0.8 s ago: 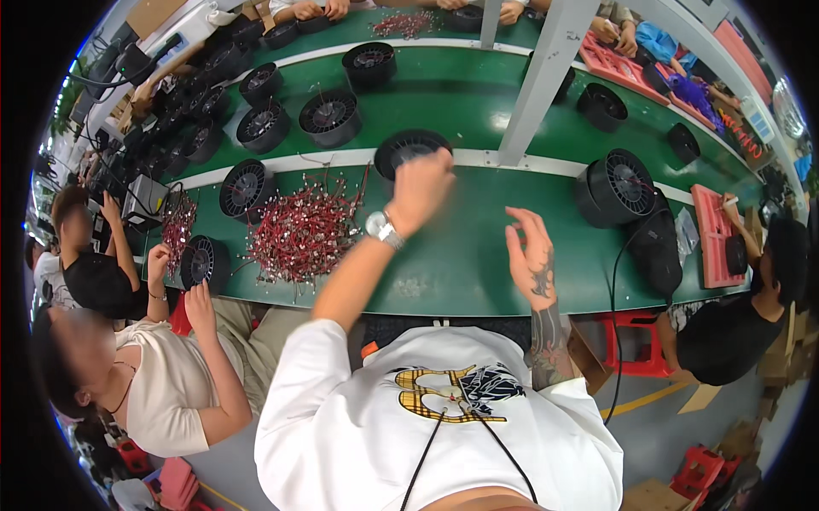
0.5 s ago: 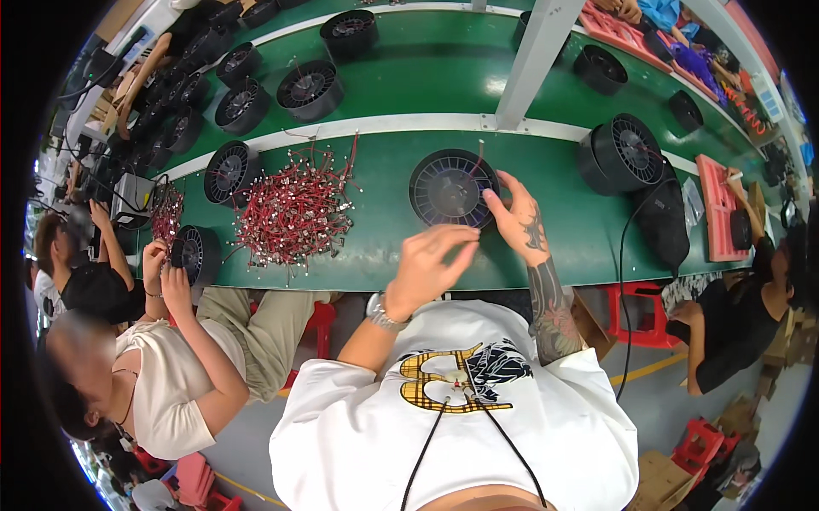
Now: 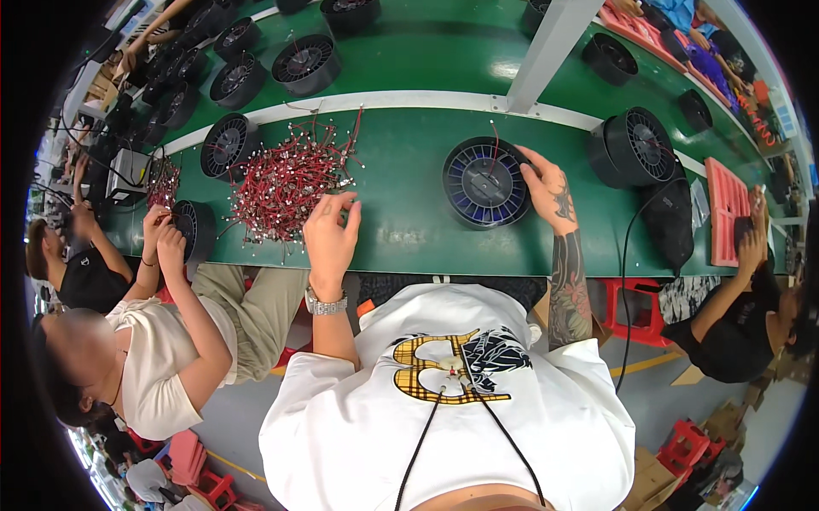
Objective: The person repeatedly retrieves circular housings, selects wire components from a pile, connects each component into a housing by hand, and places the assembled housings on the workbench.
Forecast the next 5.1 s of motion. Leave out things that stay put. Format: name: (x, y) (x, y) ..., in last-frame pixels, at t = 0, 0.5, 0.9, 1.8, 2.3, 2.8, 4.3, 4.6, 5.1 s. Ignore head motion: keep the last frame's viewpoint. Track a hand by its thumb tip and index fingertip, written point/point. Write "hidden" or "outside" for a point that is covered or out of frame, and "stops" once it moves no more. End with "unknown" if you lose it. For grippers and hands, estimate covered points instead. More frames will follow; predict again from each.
red wire with connector: (357, 126) (357, 126) (357, 126) (361, 124) (382, 136) (429, 190) hidden hidden hidden
left hand: (355, 204)/(353, 195) (377, 226)/(377, 207) (472, 229)/(472, 212) (355, 128)/(349, 124) (387, 151)/(392, 148) (420, 197)/(418, 197) (450, 173)/(483, 163) stops
right hand: (524, 168)/(518, 149) (510, 143)/(509, 128) (528, 160)/(535, 157) (524, 194)/(546, 153) (436, 199)/(430, 173) (451, 196)/(450, 183) (488, 148)/(489, 144) stops

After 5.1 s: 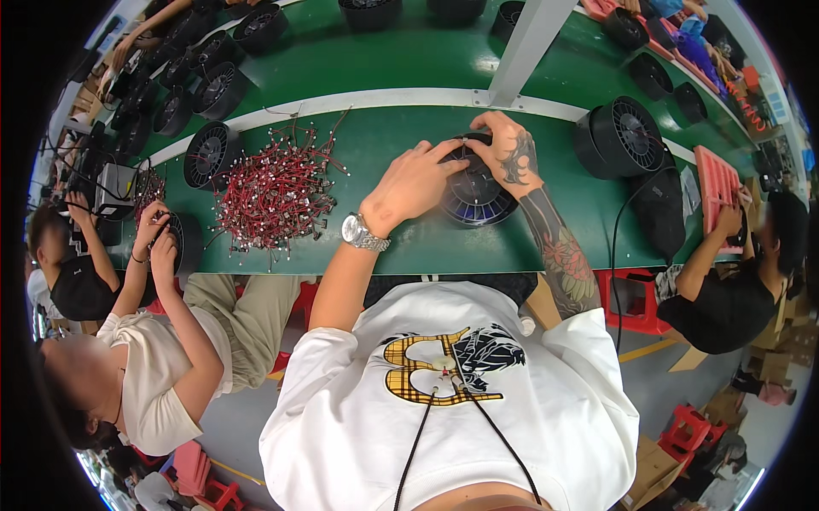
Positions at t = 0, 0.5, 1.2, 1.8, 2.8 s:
round black fan housing: (479, 180) (478, 182) (464, 178) (355, 54) (340, 59)
round black fan housing: (630, 135) (630, 135) (630, 135) (622, 129) (489, 190)
left hand: (433, 177)/(462, 163) (433, 179)/(460, 164) (423, 203)/(419, 181) (352, 75)/(339, 65) (343, 188)/(339, 170)
right hand: (468, 140)/(472, 135) (469, 138)/(470, 130) (524, 141)/(532, 115) (624, 164)/(634, 152) (475, 239)/(476, 228)

